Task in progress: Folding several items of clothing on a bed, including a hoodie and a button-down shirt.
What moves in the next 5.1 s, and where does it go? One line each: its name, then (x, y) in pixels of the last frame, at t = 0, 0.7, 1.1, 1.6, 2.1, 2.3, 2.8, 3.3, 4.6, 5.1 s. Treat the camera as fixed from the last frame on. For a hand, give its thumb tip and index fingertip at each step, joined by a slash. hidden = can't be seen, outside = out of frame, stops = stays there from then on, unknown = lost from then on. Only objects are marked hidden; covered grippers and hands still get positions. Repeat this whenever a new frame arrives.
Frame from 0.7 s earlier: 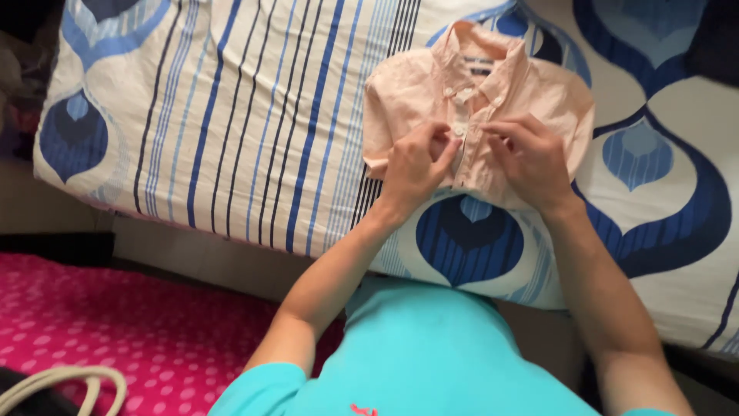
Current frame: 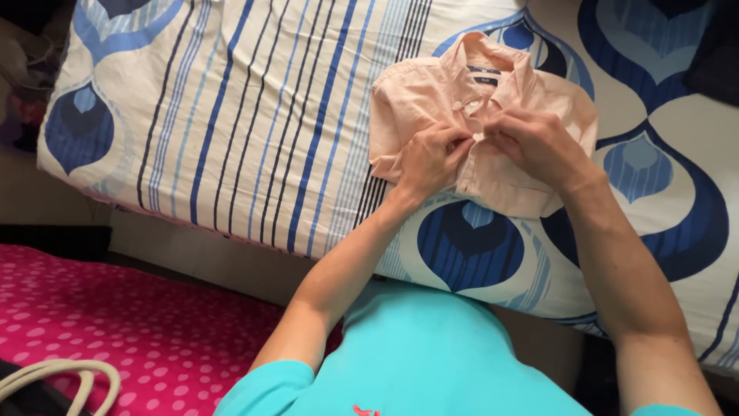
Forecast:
left hand: (473, 141)/(471, 135) (487, 154)/(479, 139) (476, 147)/(477, 140) (472, 138)/(477, 135) (477, 138)/(481, 141) (478, 139)/(480, 138) (478, 147)/(481, 133) (476, 147)/(479, 136) (445, 66)/(432, 31) (485, 104)/(484, 60)
right hand: (491, 142)/(486, 131) (487, 143)/(481, 131) (490, 141)/(486, 132) (486, 149)/(490, 136) (486, 146)/(491, 139) (487, 146)/(492, 140) (485, 145)/(490, 135) (491, 139)/(485, 133) (529, 107)/(548, 75) (524, 100)/(524, 71)

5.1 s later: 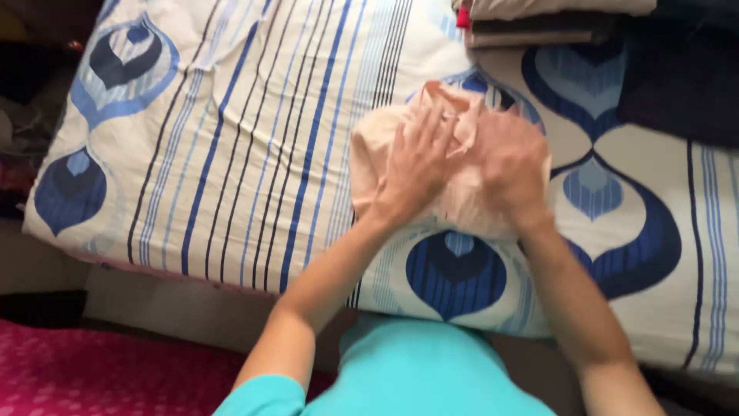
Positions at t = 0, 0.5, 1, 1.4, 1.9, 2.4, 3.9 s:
pale pink button-down shirt: (453, 165) (445, 161) (437, 154) (342, 42) (345, 46) stops
left hand: (449, 145)/(444, 108) (385, 157)/(340, 124) (393, 141)/(388, 121) (294, 38)/(282, 26) (347, 75)/(329, 49) (397, 133)/(378, 93) (438, 206)/(422, 169)
right hand: (482, 141)/(480, 116) (511, 175)/(543, 141) (486, 156)/(506, 123) (401, 29)/outside (366, 71)/(374, 40) (413, 142)/(418, 114) (504, 214)/(527, 183)

